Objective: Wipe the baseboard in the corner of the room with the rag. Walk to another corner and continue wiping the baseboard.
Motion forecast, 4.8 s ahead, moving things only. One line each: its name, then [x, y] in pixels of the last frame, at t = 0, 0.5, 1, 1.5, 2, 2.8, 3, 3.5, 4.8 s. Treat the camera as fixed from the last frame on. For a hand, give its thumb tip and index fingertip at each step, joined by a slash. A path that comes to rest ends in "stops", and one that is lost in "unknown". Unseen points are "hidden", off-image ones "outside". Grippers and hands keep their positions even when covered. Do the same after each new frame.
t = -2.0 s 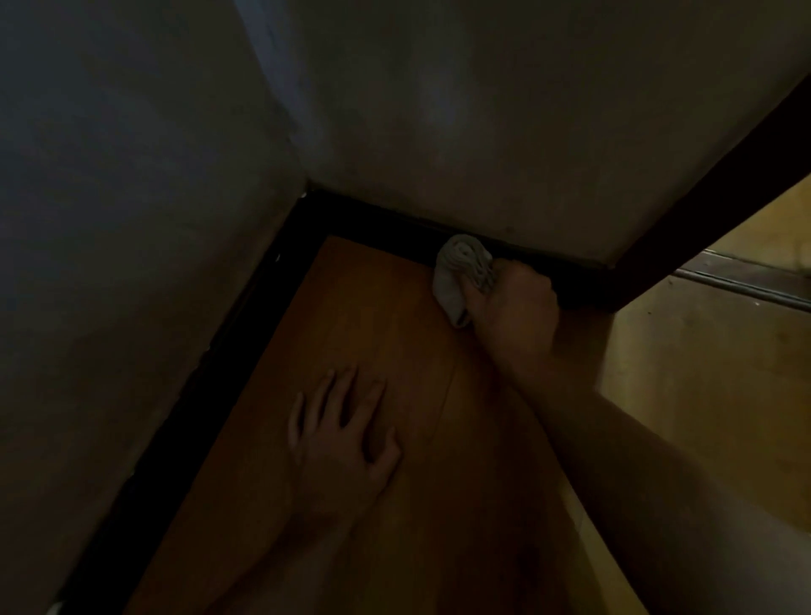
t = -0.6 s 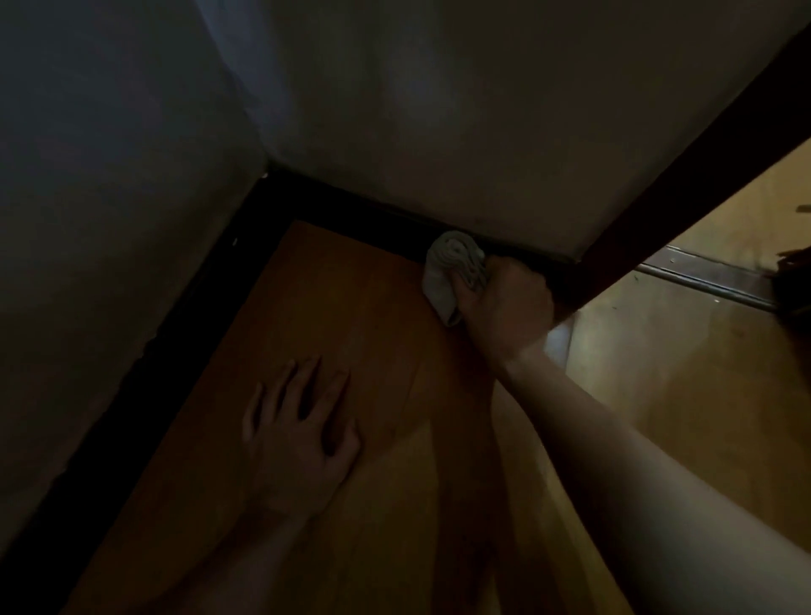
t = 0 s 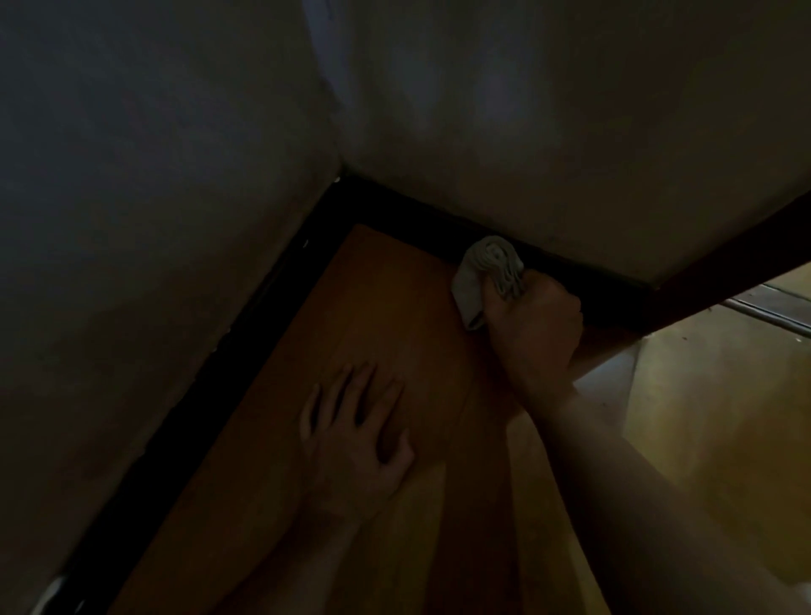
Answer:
folded gray rag: [485, 278] [581, 319] [618, 335] [544, 330] hidden hidden hidden hidden hidden
left hand: [403, 433]/[396, 381] [401, 434]/[394, 383] [405, 432]/[396, 378] [430, 425]/[393, 349] unknown
right hand: [489, 268]/[504, 296] [593, 311]/[613, 331] [631, 326]/[650, 339] [548, 321]/[556, 297] unknown

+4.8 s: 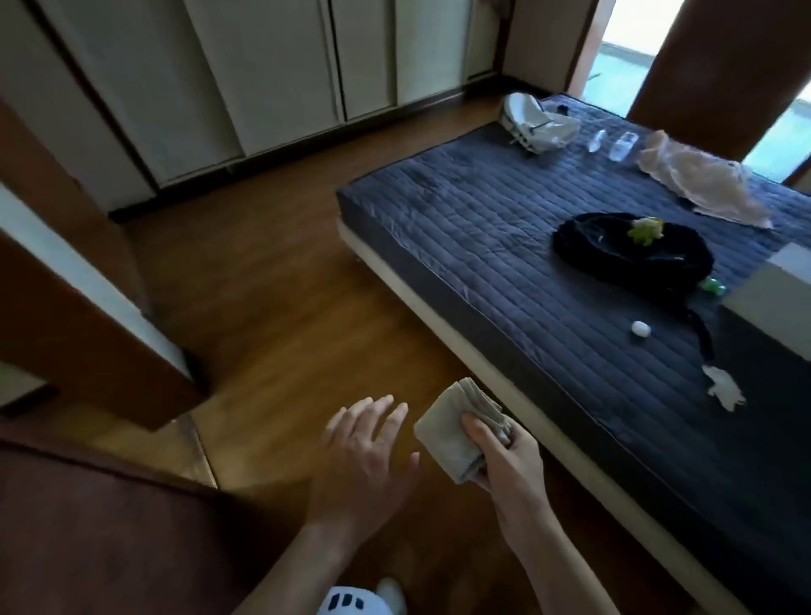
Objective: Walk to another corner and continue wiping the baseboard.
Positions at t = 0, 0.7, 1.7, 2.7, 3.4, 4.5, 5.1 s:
folded gray rag: [460, 429] [328, 291] [203, 171] [158, 87] [110, 87] outside [55, 166]
left hand: [417, 450]/[399, 411] [282, 321]/[263, 309] [178, 208]/[166, 203] [138, 107]/[127, 108] [100, 105]/[84, 104] [31, 140]/[21, 156] [102, 170]/[100, 185]
right hand: [463, 419]/[465, 412] [327, 281]/[331, 283] [200, 164]/[207, 167] [155, 80]/[158, 86] [105, 82]/[111, 88] outside [52, 164]/[48, 170]

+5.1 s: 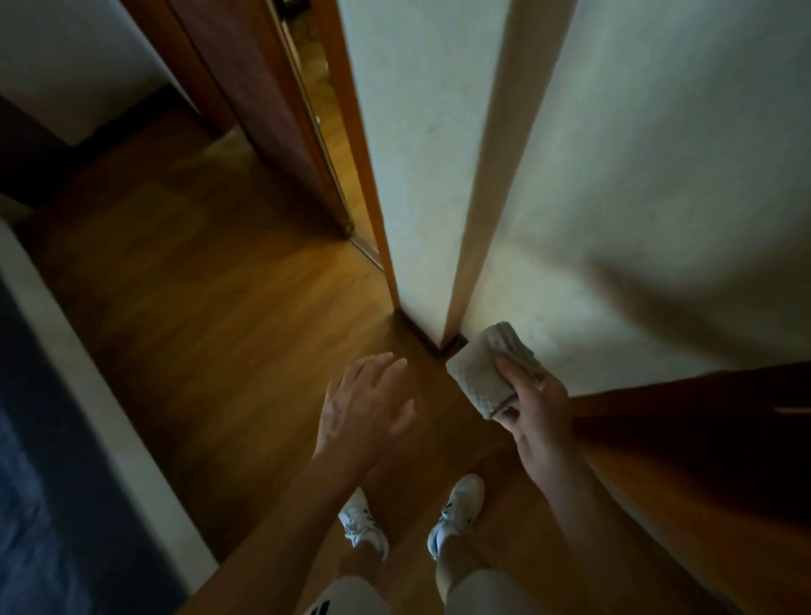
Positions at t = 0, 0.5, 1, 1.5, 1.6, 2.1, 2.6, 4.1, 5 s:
folded gray rag: [493, 368] [403, 374] [408, 372] [403, 345] [402, 344] [400, 330] [404, 332] [410, 341] [422, 353]
left hand: [413, 402]/[403, 364] [359, 396]/[355, 377] [380, 391]/[377, 374] [370, 381]/[372, 367] [370, 382]/[372, 368] [369, 382]/[371, 368] [369, 383]/[371, 368] [384, 377]/[387, 362] [382, 379]/[386, 364]
right hand: [492, 364]/[503, 357] [402, 372]/[412, 371] [407, 372]/[413, 367] [403, 347]/[404, 343] [403, 345]/[404, 344] [401, 332]/[403, 338] [403, 335]/[406, 338] [410, 340]/[414, 347] [422, 353]/[428, 363]

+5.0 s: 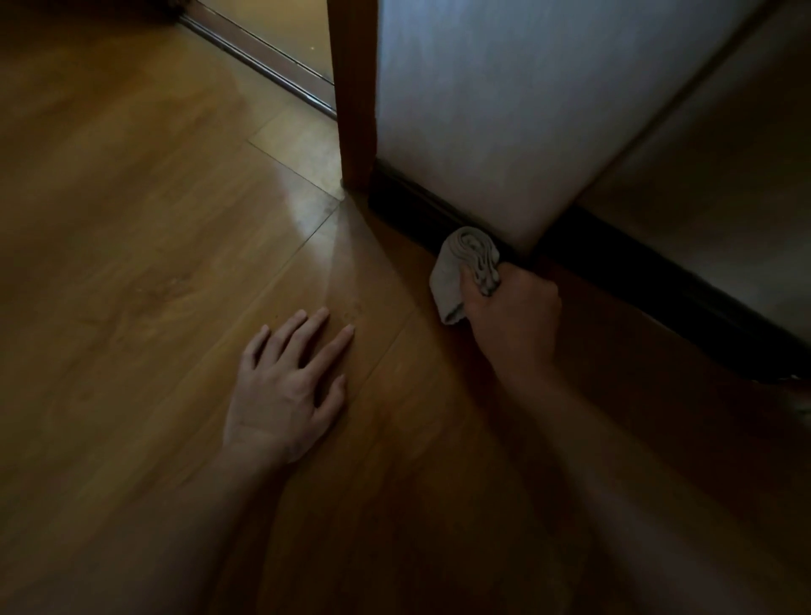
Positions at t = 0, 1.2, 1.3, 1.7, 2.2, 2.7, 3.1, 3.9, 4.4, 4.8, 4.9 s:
folded gray rag: [463, 270] [416, 239] [435, 253] [498, 300] [472, 277] [489, 287] [502, 296] [547, 289] [567, 259] [569, 254] [561, 259]
left hand: [342, 378]/[344, 330] [343, 377]/[344, 329] [341, 377]/[344, 329] [342, 378]/[345, 331] [344, 376]/[346, 331] [341, 378]/[344, 330] [341, 377]/[344, 330] [436, 392]/[431, 340] stops
right hand: [467, 266]/[485, 299] [416, 231]/[431, 257] [438, 249]/[452, 276] [493, 300]/[512, 291] [471, 275]/[490, 284] [486, 283]/[502, 293] [503, 292]/[519, 307] [549, 287]/[561, 281] [569, 264]/[579, 252] [566, 258]/[583, 245] [556, 266]/[569, 251]

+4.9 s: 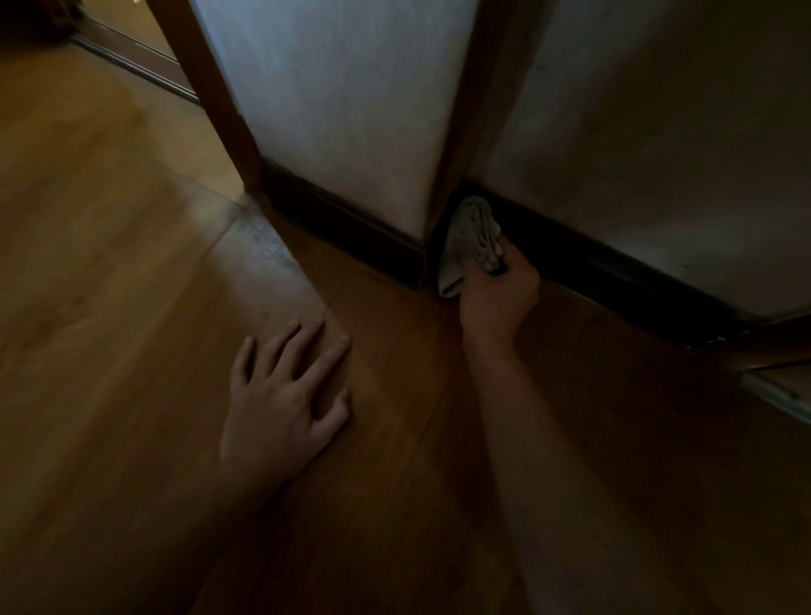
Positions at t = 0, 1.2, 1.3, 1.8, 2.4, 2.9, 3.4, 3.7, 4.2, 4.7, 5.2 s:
folded gray rag: [469, 242] [498, 251] [493, 248] [489, 245] [545, 276] [563, 285] [505, 252] [598, 302] [607, 308] [578, 291] [568, 287]
left hand: [345, 392]/[343, 338] [369, 391]/[370, 343] [370, 391]/[369, 341] [369, 391]/[367, 342] [379, 387]/[373, 344] [380, 386]/[377, 345] [396, 394]/[392, 345] [437, 408]/[437, 357] [435, 414]/[432, 367] stops
right hand: [463, 250]/[477, 234] [505, 255]/[509, 271] [496, 251]/[504, 263] [494, 250]/[500, 260] [551, 279]/[554, 301] [570, 287]/[572, 315] [511, 261]/[515, 275] [609, 299]/[606, 333] [615, 305]/[611, 331] [585, 291]/[587, 315] [579, 292]/[579, 318]

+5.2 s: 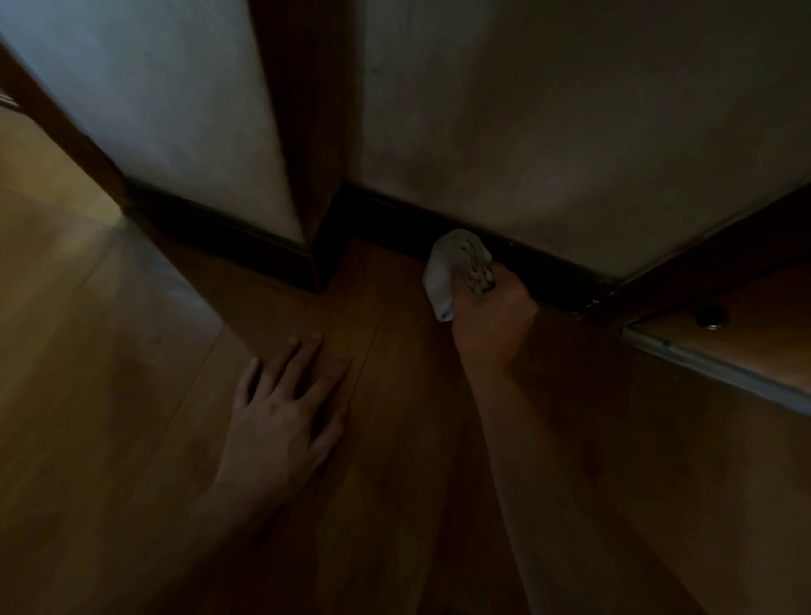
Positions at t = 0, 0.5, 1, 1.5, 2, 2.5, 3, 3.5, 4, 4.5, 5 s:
folded gray rag: [455, 271] [502, 289] [533, 300] [424, 258] [521, 294] [546, 304] [521, 295] [591, 322] [592, 321] [535, 294] [562, 309]
left hand: [341, 415]/[343, 364] [341, 413]/[342, 364] [343, 414]/[344, 365] [343, 414]/[344, 365] [388, 404]/[390, 353] [419, 403]/[421, 358] [436, 403]/[434, 356] [444, 398]/[437, 356] stops
right hand: [466, 275]/[468, 299] [508, 284]/[514, 301] [542, 295]/[545, 312] [430, 263]/[435, 279] [528, 293]/[532, 313] [556, 301]/[556, 325] [529, 294]/[532, 310] [609, 323]/[607, 336] [605, 325]/[604, 332] [542, 286]/[548, 303] [567, 303]/[570, 324]

